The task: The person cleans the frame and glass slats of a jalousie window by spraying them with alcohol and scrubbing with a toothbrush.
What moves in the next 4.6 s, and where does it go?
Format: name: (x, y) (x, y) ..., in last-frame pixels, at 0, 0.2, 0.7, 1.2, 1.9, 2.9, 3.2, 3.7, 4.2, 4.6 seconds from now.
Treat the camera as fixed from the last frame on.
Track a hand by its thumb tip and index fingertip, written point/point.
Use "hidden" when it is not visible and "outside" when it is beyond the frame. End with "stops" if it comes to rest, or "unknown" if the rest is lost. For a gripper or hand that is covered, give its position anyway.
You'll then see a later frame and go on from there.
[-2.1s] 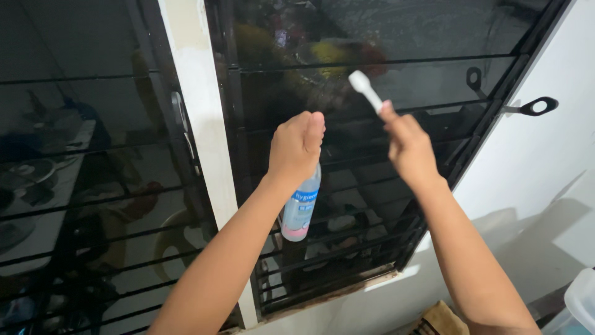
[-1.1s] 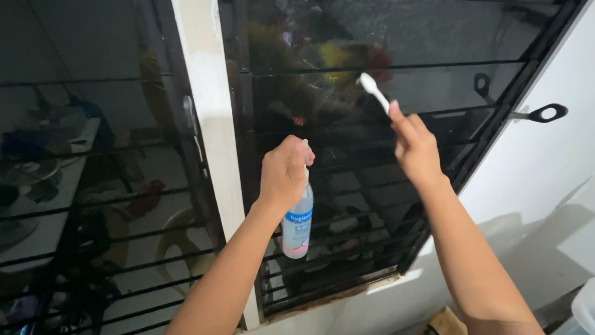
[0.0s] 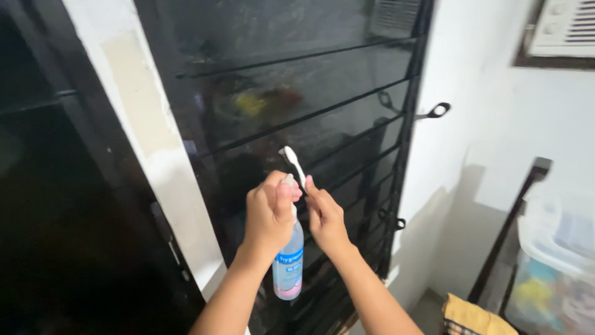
clear alcohol spray bottle with blue label: (289, 249) (284, 237) (282, 239) (282, 243) (288, 235) (277, 245) (277, 245) stops
white toothbrush: (301, 174) (334, 158) (321, 161) (301, 182) (338, 162) (321, 170) (321, 163) (320, 153) (294, 158) (309, 159)
left hand: (288, 179)/(295, 186) (291, 157)/(297, 171) (296, 159)/(303, 180) (277, 161)/(290, 181) (293, 156)/(302, 174) (280, 165)/(296, 184) (278, 164)/(294, 185) (281, 167)/(297, 189) (276, 169)/(296, 186) (274, 171)/(295, 191)
right hand: (313, 195)/(313, 175) (327, 184)/(335, 165) (317, 193)/(322, 169) (313, 208)/(311, 186) (334, 189)/(340, 168) (330, 197)/(323, 172) (321, 206)/(308, 180) (329, 187)/(322, 161) (321, 192)/(307, 166) (325, 206)/(306, 182)

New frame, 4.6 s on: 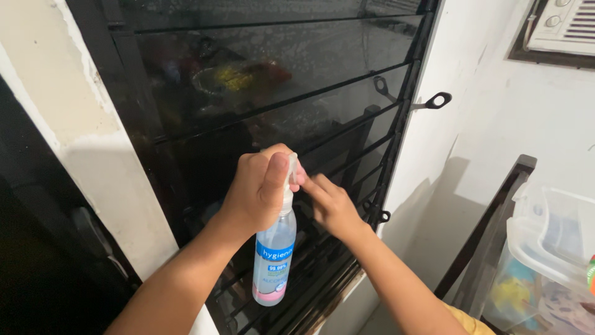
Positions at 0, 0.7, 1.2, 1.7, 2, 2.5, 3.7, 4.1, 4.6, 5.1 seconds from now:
clear alcohol spray bottle with blue label: (275, 245) (300, 248) (313, 249) (332, 236) (342, 229) (363, 198) (358, 188) (364, 182) (364, 175) (365, 173)
white toothbrush: (308, 143) (332, 145) (338, 122) (333, 119) (353, 96) (350, 124) (360, 102) (350, 112) (368, 102) (377, 106)
left hand: (281, 155)/(297, 179) (304, 172)/(307, 187) (303, 172)/(308, 185) (333, 164)/(319, 170) (345, 154)/(330, 166) (372, 130)/(349, 143) (357, 121)/(347, 136) (364, 115)/(352, 127) (365, 109)/(354, 121) (372, 103)/(360, 118)
right hand: (322, 195)/(304, 169) (364, 163)/(344, 140) (372, 131)/(345, 118) (366, 126)/(344, 112) (379, 117)/(360, 98) (386, 131)/(361, 116) (364, 134)/(365, 108) (357, 139)/(360, 116) (364, 129)/(371, 107) (371, 132)/(379, 111)

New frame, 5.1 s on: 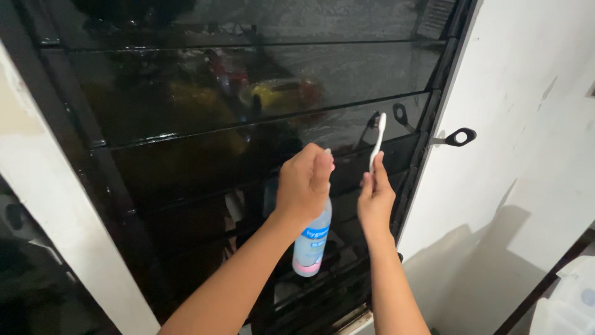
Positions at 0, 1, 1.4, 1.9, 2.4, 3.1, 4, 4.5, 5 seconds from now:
clear alcohol spray bottle with blue label: (314, 229) (324, 226) (325, 226) (334, 230) (292, 231) (284, 235) (284, 237) (284, 241) (288, 243)
white toothbrush: (377, 147) (382, 140) (383, 132) (387, 145) (343, 142) (311, 142) (362, 154) (362, 160) (328, 178)
left hand: (329, 151)/(327, 163) (342, 143)/(335, 165) (341, 138)/(339, 161) (354, 138)/(351, 161) (288, 138)/(303, 162) (274, 142)/(295, 165) (279, 151)/(294, 171) (285, 155)/(296, 177) (287, 155)/(298, 175)
right hand: (366, 175)/(378, 153) (374, 173)/(383, 149) (377, 165)/(386, 142) (377, 173)/(388, 149) (349, 174)/(355, 148) (327, 179)/(327, 148) (356, 181)/(363, 158) (355, 187)/(364, 167) (327, 208)/(331, 185)

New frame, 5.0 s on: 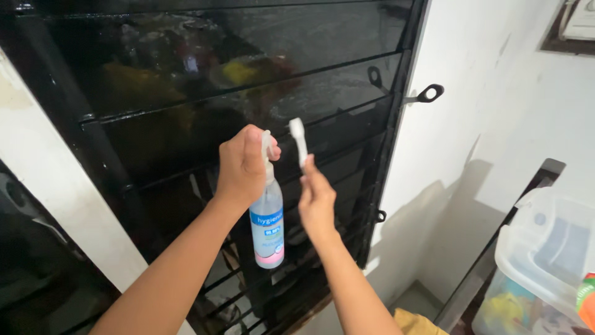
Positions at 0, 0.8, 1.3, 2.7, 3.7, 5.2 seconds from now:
clear alcohol spray bottle with blue label: (267, 214) (273, 217) (316, 178) (338, 165) (337, 162) (349, 161)
white toothbrush: (302, 150) (326, 141) (351, 118) (377, 97) (390, 100) (396, 85)
left hand: (255, 129)/(270, 149) (268, 137)/(282, 153) (331, 95)/(336, 119) (357, 83)/(351, 112) (362, 87)/(354, 112) (376, 91)/(362, 114)
right hand: (305, 179)/(306, 156) (320, 167)/(329, 148) (332, 150)/(347, 131) (371, 122)/(380, 100) (389, 129)/(394, 108) (388, 121)/(397, 103)

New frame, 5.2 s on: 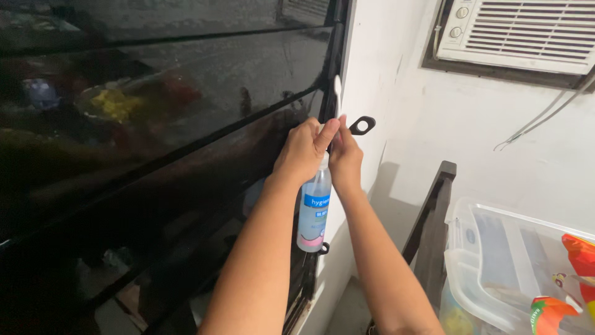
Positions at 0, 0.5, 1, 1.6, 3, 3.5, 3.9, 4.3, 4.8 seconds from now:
white toothbrush: (338, 107) (339, 121) (340, 122) (334, 139) (333, 146) (330, 149) (326, 156) (331, 150) (328, 151)
right hand: (336, 144)/(341, 125) (343, 149)/(346, 129) (345, 151)/(345, 132) (340, 162)/(341, 142) (340, 162)/(341, 145) (335, 170)/(335, 154) (331, 175)/(330, 160) stops

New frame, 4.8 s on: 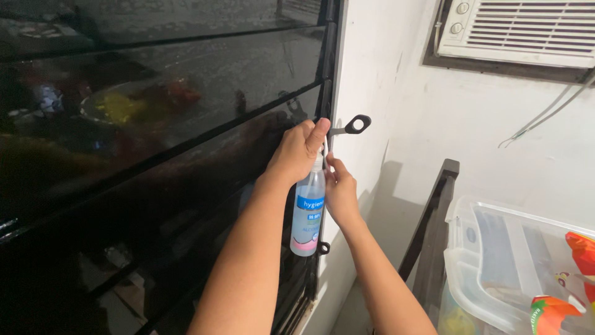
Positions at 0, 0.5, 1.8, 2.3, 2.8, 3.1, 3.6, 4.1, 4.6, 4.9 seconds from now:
clear alcohol spray bottle with blue label: (310, 202) (305, 201) (287, 222) (280, 226) (279, 228) (276, 228) (278, 228) (278, 230) (293, 224) (322, 196)
white toothbrush: (326, 152) (327, 146) (322, 151) (323, 151) (321, 152) (322, 153) (319, 155) (322, 144) (313, 143) hidden
left hand: (326, 119)/(318, 141) (324, 119)/(319, 141) (289, 121)/(305, 157) (284, 123)/(300, 161) (284, 123)/(303, 162) (284, 123)/(301, 165) (287, 123)/(302, 164) (288, 126)/(302, 168) (311, 125)/(306, 144) (326, 100)/(316, 127)
right hand: (332, 172)/(330, 158) (329, 172)/(330, 153) (324, 172)/(325, 155) (329, 172)/(328, 158) (330, 173)/(327, 159) (332, 178)/(328, 162) (322, 178)/(324, 160) (316, 169)/(321, 152) (307, 175)/(310, 159) (311, 171)/(312, 158)

